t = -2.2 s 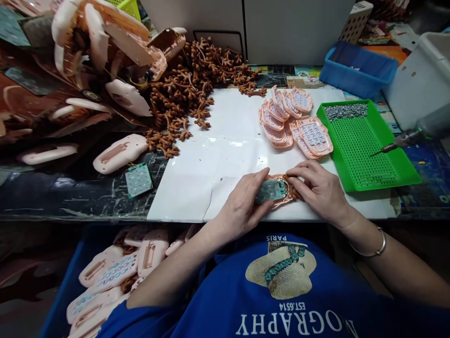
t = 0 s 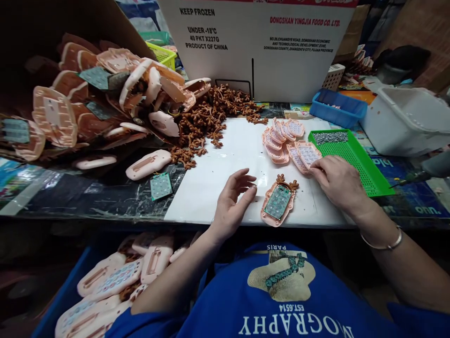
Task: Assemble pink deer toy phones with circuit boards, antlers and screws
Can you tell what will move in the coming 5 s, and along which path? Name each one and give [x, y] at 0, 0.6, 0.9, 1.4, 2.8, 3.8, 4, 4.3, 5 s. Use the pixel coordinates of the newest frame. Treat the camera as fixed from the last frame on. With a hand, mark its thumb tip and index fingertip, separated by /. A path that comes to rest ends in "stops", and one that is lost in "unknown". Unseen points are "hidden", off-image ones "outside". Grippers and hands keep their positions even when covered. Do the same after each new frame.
pink phone back shell with circuit board and antlers: [278, 202] [278, 202] [278, 202] [286, 195] [299, 194] [291, 187] [282, 190] [273, 190] [273, 199]
pink phone front shell with keypad: [307, 157] [232, 187] [246, 191] [259, 193] [273, 195] [277, 193] [273, 192] [264, 193] [268, 201]
left hand: [255, 188]/[250, 171] [218, 172]/[234, 169] [236, 176]/[249, 175] [254, 180]/[262, 178] [262, 180]/[278, 178] [266, 178]/[293, 173] [270, 184]/[283, 173] [274, 206]/[276, 168] [285, 216]/[297, 194]
right hand: [310, 168]/[312, 172] [303, 204]/[301, 185] [307, 205]/[299, 194] [296, 190]/[286, 186] [308, 188]/[295, 174] [287, 185]/[281, 164] [278, 196]/[276, 166] [278, 211]/[272, 172] [279, 213]/[279, 186]

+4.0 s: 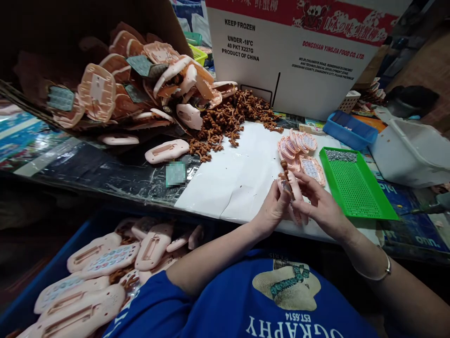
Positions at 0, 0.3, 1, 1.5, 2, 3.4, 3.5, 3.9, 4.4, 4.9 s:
pink phone back shell with circuit board and antlers: [297, 195] [291, 194] [291, 202] [289, 200] [287, 199] [302, 204] [303, 204] [297, 195] [307, 196] [305, 213]
pink phone front shell with keypad: [288, 196] [281, 195] [286, 203] [283, 200] [282, 200] [299, 200] [300, 199] [294, 191] [304, 195] [301, 213]
left hand: [289, 188]/[296, 181] [294, 208]/[293, 175] [302, 220]/[311, 202] [291, 212]/[279, 178] [281, 205]/[276, 189] [296, 199]/[296, 192] [294, 200]/[296, 192] [282, 191]/[281, 180] [302, 193]/[300, 189] [303, 202]/[302, 198]
right hand: [292, 201]/[292, 173] [289, 216]/[291, 177] [290, 218]/[301, 190] [287, 215]/[298, 190] [289, 218]/[298, 189] [307, 197]/[305, 192] [308, 199]/[306, 191] [303, 202]/[302, 195] [299, 215]/[291, 213] [312, 192]/[301, 196]

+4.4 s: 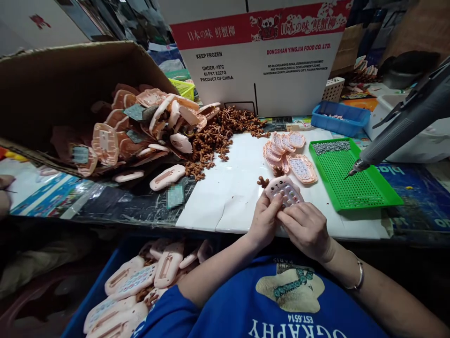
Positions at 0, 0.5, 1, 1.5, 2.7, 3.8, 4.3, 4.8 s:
pink phone back shell with circuit board and antlers: [287, 198] [287, 215] [288, 216] [294, 226] [307, 223] [312, 230] [317, 224] [316, 224]
pink phone front shell with keypad: [287, 197] [287, 215] [288, 216] [294, 226] [307, 223] hidden hidden hidden
grey electric screwdriver: [408, 120] [408, 120] [408, 120] [408, 120] outside outside [427, 163] [404, 160]
left hand: [282, 196]/[285, 191] [285, 204]/[288, 200] [282, 200]/[287, 195] [299, 223]/[297, 206] [317, 226]/[316, 219] [322, 218]/[324, 215] [331, 212]/[323, 203] [331, 211]/[322, 203]
right hand: [285, 218]/[276, 217] [292, 192]/[287, 197] [290, 200]/[286, 199] [421, 164]/outside [409, 153]/[415, 142] outside unknown

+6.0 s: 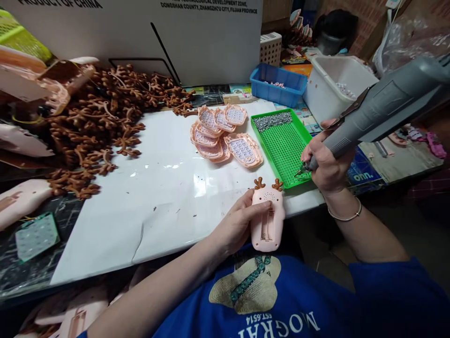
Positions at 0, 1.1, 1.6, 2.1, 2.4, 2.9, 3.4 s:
pink phone back shell with circuit board and antlers: [267, 219] [266, 226] [269, 238] [249, 197] stops
grey electric screwdriver: [380, 108] [346, 138] [387, 112] [383, 115] [391, 110] [346, 164] [347, 138]
left hand: [274, 203]/[271, 195] [273, 210]/[271, 200] [278, 242]/[282, 224] [257, 206]/[257, 186] [255, 202]/[254, 184] stops
right hand: [310, 142]/[321, 127] [255, 195]/[261, 170] [320, 137]/[332, 121] [316, 142]/[330, 127] [326, 133]/[341, 116] [280, 196]/[290, 157] [273, 192]/[274, 166]

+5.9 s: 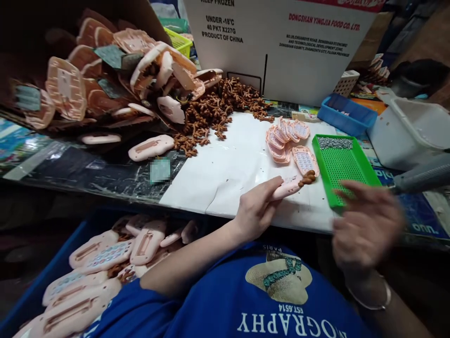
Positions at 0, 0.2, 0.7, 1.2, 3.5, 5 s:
pink phone back shell with circuit board and antlers: [283, 190] [289, 193] [276, 209] [252, 202] hidden hidden
pink phone front shell with keypad: [283, 186] [289, 191] [276, 209] [252, 202] hidden hidden
pink phone back shell: [151, 147] [151, 147] [151, 147] [151, 147] [158, 146] [280, 185]
green circuit board with brown back and wired speaker: [160, 170] [160, 170] [160, 170] [160, 170] [160, 170] [278, 218]
left hand: [282, 206]/[283, 183] [284, 214]/[291, 197] [277, 206]/[277, 199] [252, 194]/[251, 188] [161, 159]/[160, 146] [288, 227]/[279, 187]

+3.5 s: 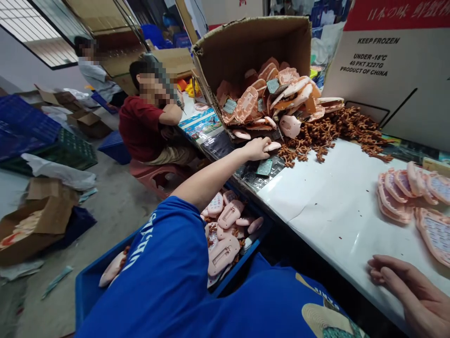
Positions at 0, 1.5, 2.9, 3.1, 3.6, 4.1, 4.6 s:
pink phone back shell: [271, 146] [398, 242] [385, 244] [385, 244] [398, 246] [396, 247] [385, 241]
green circuit board with brown back and wired speaker: [264, 168] [374, 279] [364, 241] [365, 241] [383, 247] outside outside
left hand: [268, 157]/[271, 146] [397, 304]/[395, 244] [378, 230]/[370, 215] [378, 226]/[372, 212] [398, 234]/[385, 217] [421, 276]/[417, 246] [408, 266]/[398, 265]
right hand: [382, 271]/[377, 260] [416, 291]/[411, 284] [411, 263]/[404, 267] [407, 260]/[406, 270] [413, 271]/[417, 249] outside outside

